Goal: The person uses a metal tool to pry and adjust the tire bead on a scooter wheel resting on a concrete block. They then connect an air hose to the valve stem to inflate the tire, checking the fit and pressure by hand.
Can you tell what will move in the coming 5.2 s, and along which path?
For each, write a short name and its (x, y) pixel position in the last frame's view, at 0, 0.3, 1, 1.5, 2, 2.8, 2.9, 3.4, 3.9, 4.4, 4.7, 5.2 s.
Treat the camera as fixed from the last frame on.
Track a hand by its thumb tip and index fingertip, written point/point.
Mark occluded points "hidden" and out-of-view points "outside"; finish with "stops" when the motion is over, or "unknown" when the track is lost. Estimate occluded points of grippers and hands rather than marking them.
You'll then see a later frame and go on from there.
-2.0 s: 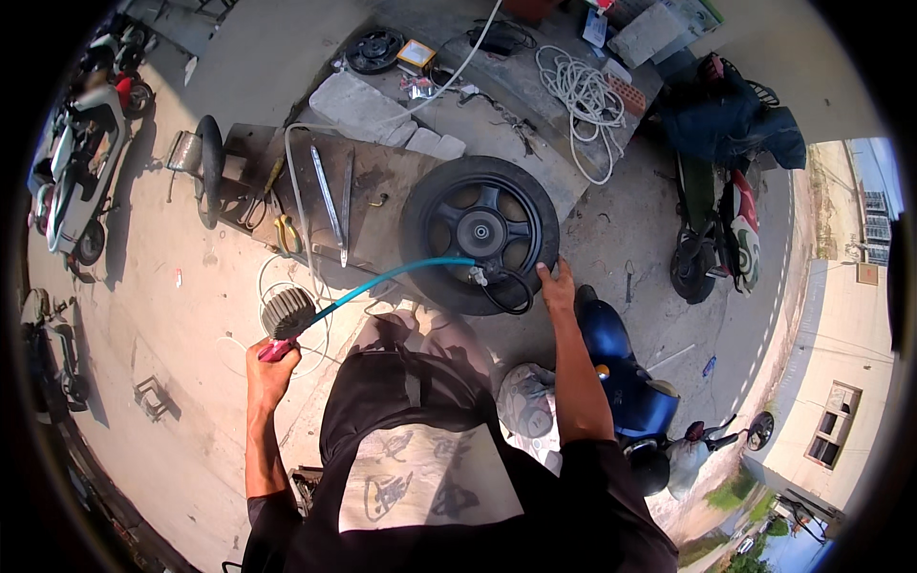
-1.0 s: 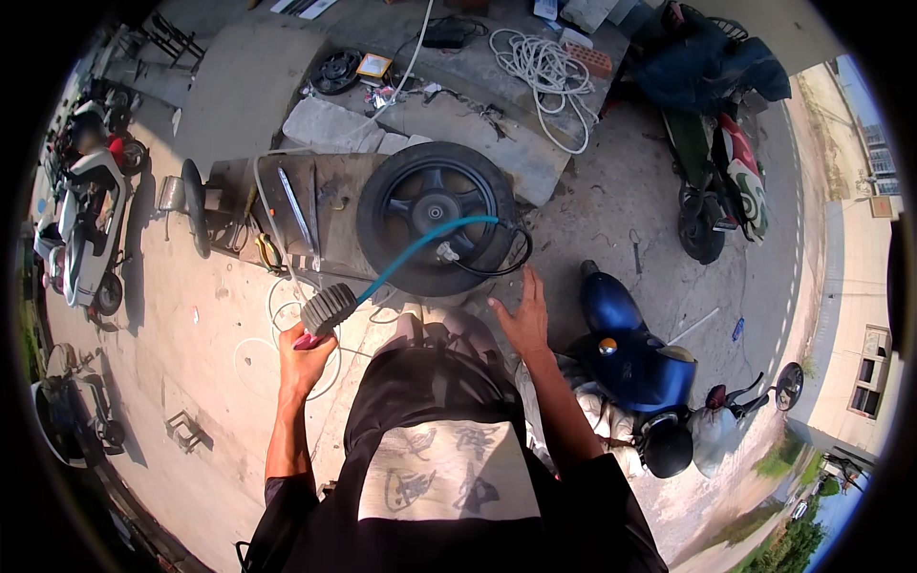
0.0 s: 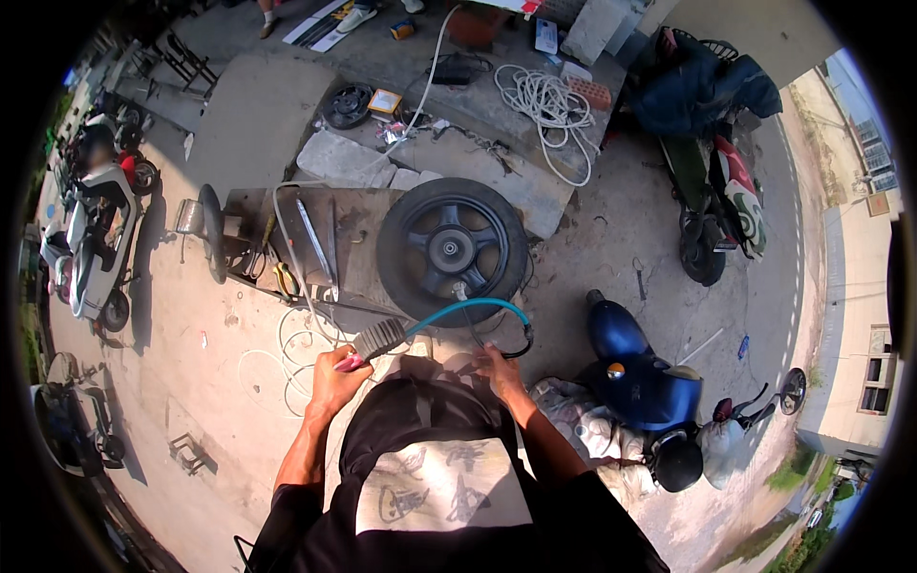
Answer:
pink tire inflator gun with gauge and teal hose: (367, 351) (367, 359) (382, 414) (388, 401) (482, 325) (617, 330) (617, 333) (604, 342) (576, 325) (577, 317) stops
left hand: (364, 366)/(354, 367) (369, 375)/(361, 375) (383, 424)/(373, 424) (393, 410)/(379, 402) (484, 357)/(467, 327) (401, 278)/(373, 274) (404, 288)/(378, 288) (401, 269)/(381, 264) (399, 249)/(372, 242) (400, 248)/(375, 247) (398, 253)/(368, 244) (461, 279)/(441, 224)
right hand: (486, 345)/(480, 349) (490, 355)/(494, 345) (487, 263)/(516, 256) (505, 250)/(530, 242) (472, 372)/(484, 319) (592, 316)/(587, 333) (595, 317)/(589, 340) (576, 324)/(575, 344) (549, 310)/(550, 325) (547, 306)/(550, 314) (551, 304)/(558, 312) (554, 310)/(557, 318)

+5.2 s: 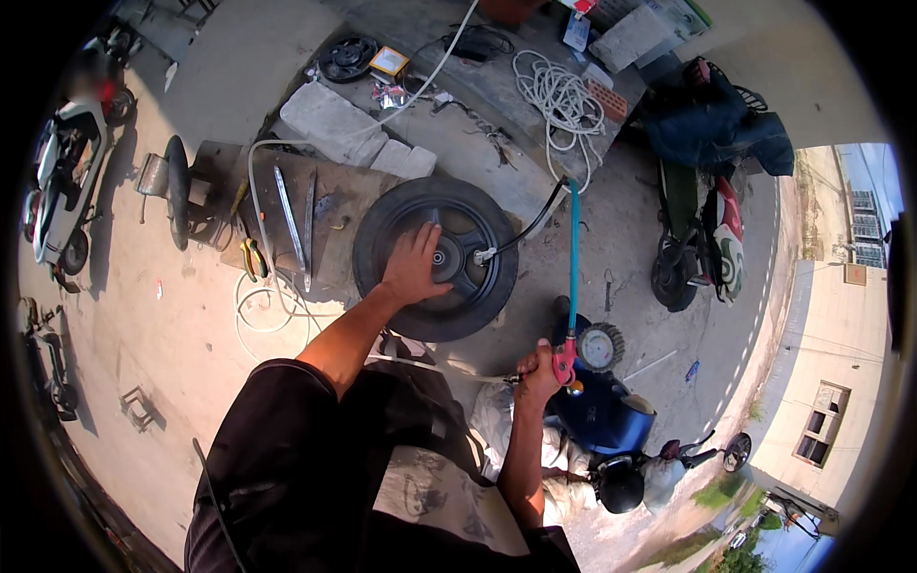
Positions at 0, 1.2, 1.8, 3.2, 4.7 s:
left hand: (448, 286)/(437, 225) (448, 286)/(433, 224) (392, 307)/(383, 302) (372, 288)/(389, 285) (442, 265)/(438, 248)

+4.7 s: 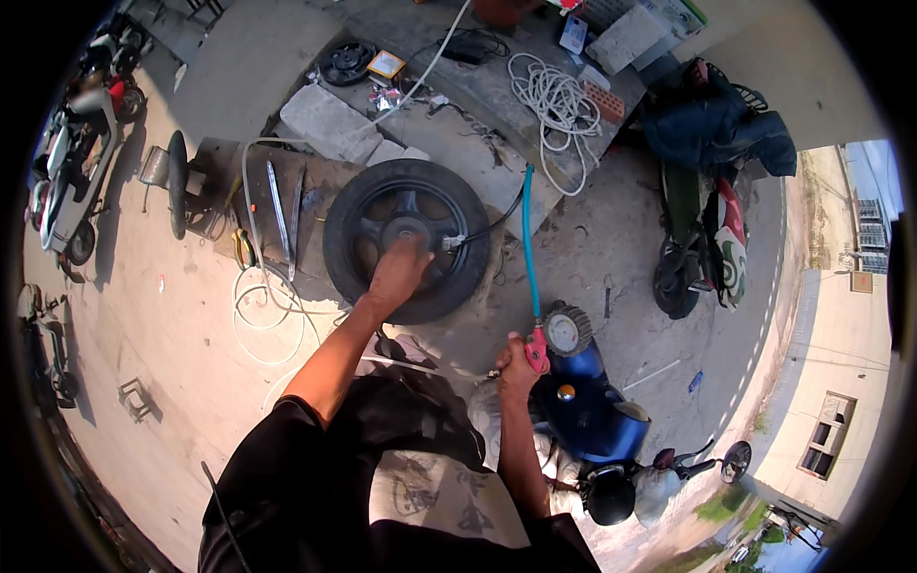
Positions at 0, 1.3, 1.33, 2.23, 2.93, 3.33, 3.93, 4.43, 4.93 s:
pink tire inflator gun with gauge and teal hose: (540, 345) (546, 341) (545, 339) (487, 279) (290, 180) (283, 183) stops
left hand: (420, 255)/(416, 238) (345, 258)/(315, 251) (341, 260)/(312, 254) (352, 271)/(328, 255) (289, 211)/(284, 195) (444, 255)/(446, 232) (443, 251)/(444, 239) (449, 236)/(442, 226) (451, 231)/(442, 226)
right hand: (511, 334)/(512, 342) (520, 333)/(520, 342) (520, 329)/(520, 339) (449, 293)/(470, 269) (467, 286)/(484, 265) (453, 248)/(459, 232) (443, 237)/(447, 231) (463, 239)/(461, 228) (453, 236)/(459, 239)

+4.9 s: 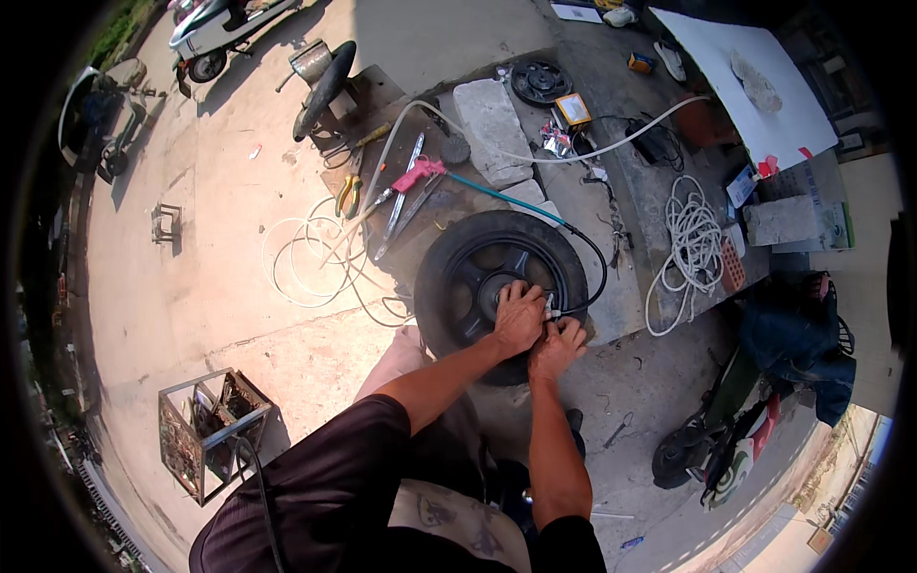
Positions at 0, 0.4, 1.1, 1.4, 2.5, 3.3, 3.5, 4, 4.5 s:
left hand: (545, 317)/(540, 307) (568, 228)/(569, 223) (387, 167)/(387, 165) (426, 201)/(433, 198) (502, 372)/(511, 336) (503, 369)/(502, 326) stops
right hand: (543, 321)/(546, 326) (537, 332)/(552, 311) (527, 347)/(570, 334) (493, 358)/(540, 362) (516, 341)/(517, 337) stops

